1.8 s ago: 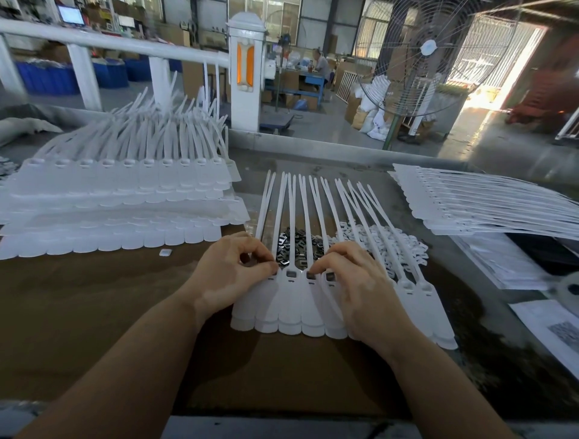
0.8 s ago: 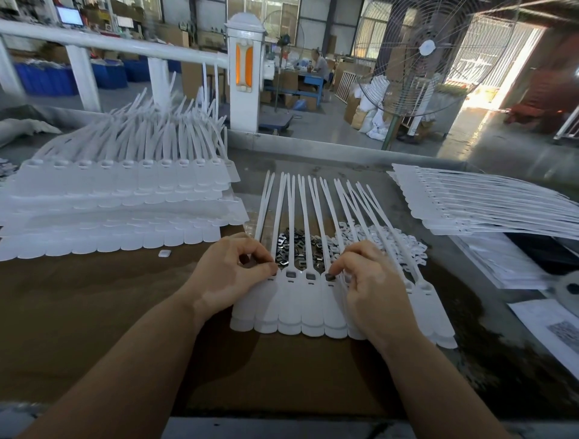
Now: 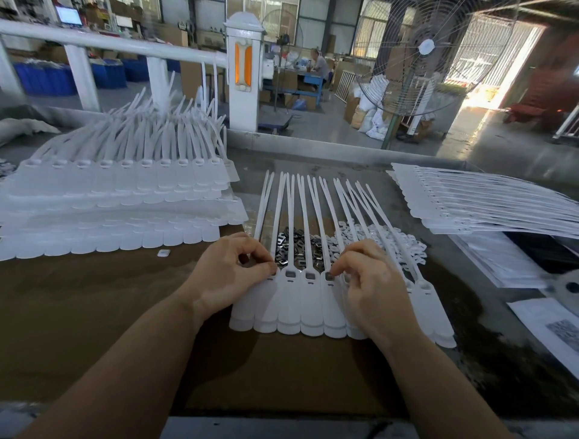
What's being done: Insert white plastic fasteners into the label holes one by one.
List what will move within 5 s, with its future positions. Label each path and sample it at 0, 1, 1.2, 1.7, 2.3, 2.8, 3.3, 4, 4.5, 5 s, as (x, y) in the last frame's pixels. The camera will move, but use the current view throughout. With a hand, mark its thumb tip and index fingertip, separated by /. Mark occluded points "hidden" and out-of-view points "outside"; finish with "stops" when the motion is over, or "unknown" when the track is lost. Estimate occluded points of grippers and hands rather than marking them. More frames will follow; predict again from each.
left hand: (278, 266)/(277, 267) (279, 266)/(278, 267) (279, 266)/(278, 267) (279, 265)/(278, 266) (278, 264)/(277, 262) (270, 253)/(272, 239) (271, 251)/(272, 244) (269, 252)/(271, 247) stops
right hand: (357, 271)/(336, 277) (356, 269)/(332, 276) (357, 271)/(331, 275) (355, 269)/(332, 275) (351, 258)/(332, 258) (335, 249)/(327, 247) (325, 246)/(316, 248) (336, 223)/(334, 224) (357, 250)/(352, 233) (348, 261)/(343, 257)

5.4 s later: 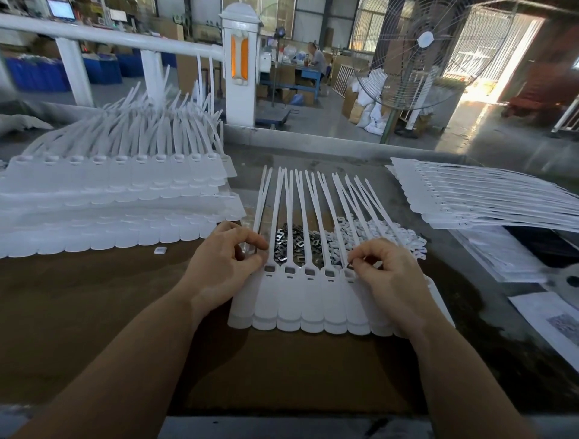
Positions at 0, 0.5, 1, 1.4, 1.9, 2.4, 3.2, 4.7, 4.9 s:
small metal clip: (349, 264) (347, 270) (344, 275) stops
left hand: (269, 249)/(271, 244) (269, 249)/(271, 245) (269, 249)/(271, 245) (268, 249)/(272, 244) (269, 247)/(271, 242) (269, 248)/(271, 244) (266, 244)/(262, 226) (247, 242)/(256, 231) (248, 242)/(256, 231)
right hand: (353, 255)/(346, 259) (348, 267)/(345, 270) (361, 260)/(349, 256) (345, 247)/(338, 244) (320, 229)/(315, 225) (319, 232)/(312, 226) (371, 242)/(359, 231) (356, 269)/(356, 269) (369, 260)/(360, 258)

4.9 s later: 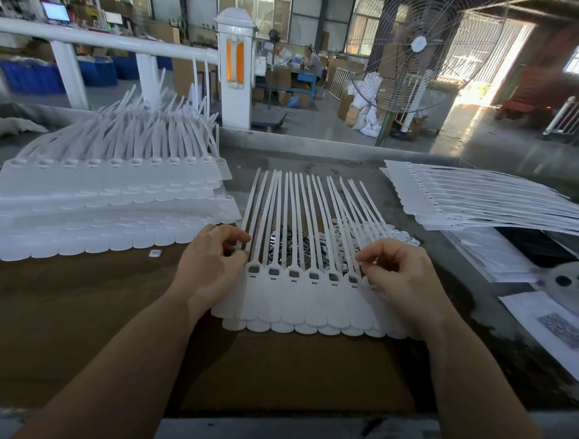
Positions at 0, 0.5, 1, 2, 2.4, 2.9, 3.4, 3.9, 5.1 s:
small metal clip: hidden hidden hidden hidden hidden hidden hidden (369, 266) (373, 278)
right hand: (363, 262)/(354, 261) (351, 255)/(342, 250) (320, 243)/(311, 232) (324, 245)/(317, 245) (322, 232)/(321, 233) (352, 235)/(345, 230) (381, 247)/(376, 239) (374, 264)/(370, 264) (383, 267)/(374, 266)

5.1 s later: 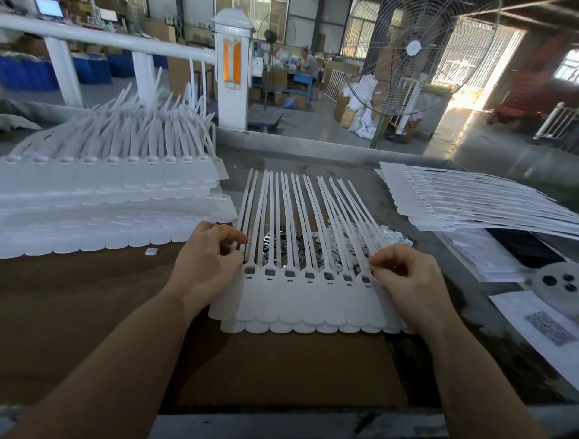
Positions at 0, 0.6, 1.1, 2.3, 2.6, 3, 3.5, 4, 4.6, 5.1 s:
right hand: (376, 266)/(367, 265) (300, 246)/(295, 235) (305, 244)/(296, 244) (300, 244)/(299, 236) (300, 246)/(295, 233) (301, 234)/(295, 227) (305, 226)/(303, 230) (340, 261)/(339, 264) (362, 274)/(353, 268) (387, 259)/(385, 253)

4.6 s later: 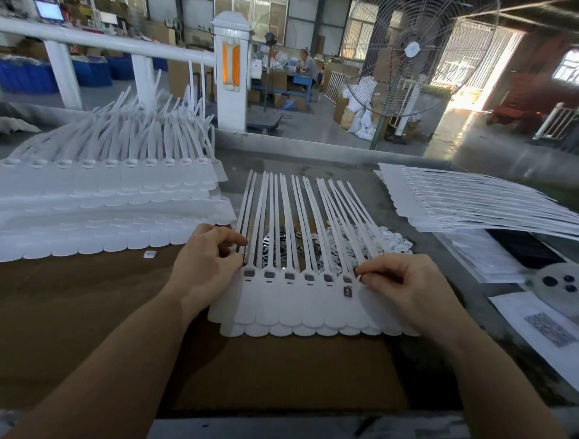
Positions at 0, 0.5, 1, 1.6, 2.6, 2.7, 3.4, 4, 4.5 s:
small metal clip: hidden (386, 259) (385, 264) (386, 281) stops
small metal clip: (347, 291) (347, 291) (347, 291) (347, 291) (347, 291) (347, 291) (343, 290) (391, 264) (406, 270)
right hand: (362, 276)/(353, 270) (387, 261)/(384, 255) (385, 267)/(386, 264) (388, 278)/(385, 282) (393, 273)/(387, 269) (386, 276)/(381, 273) (342, 296)/(341, 288) (392, 261)/(391, 259) (413, 268)/(408, 272)

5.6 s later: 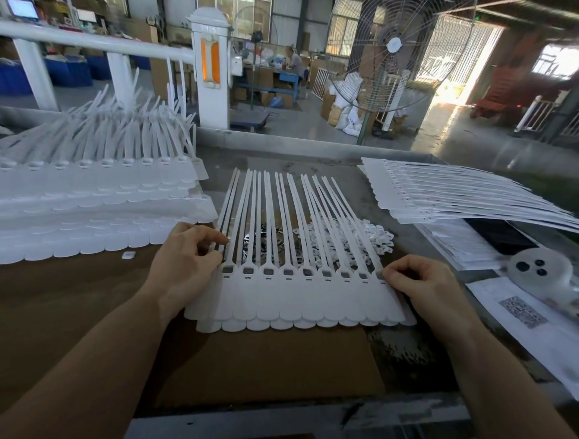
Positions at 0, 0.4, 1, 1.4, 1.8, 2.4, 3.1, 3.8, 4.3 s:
right hand: (383, 270)/(379, 277) (383, 269)/(382, 271) (398, 277)/(381, 273) (397, 275)/(381, 278) (396, 273)/(379, 276) (398, 274)/(380, 276) (396, 272)/(381, 272) (383, 268)/(374, 264) (388, 247)/(380, 238)

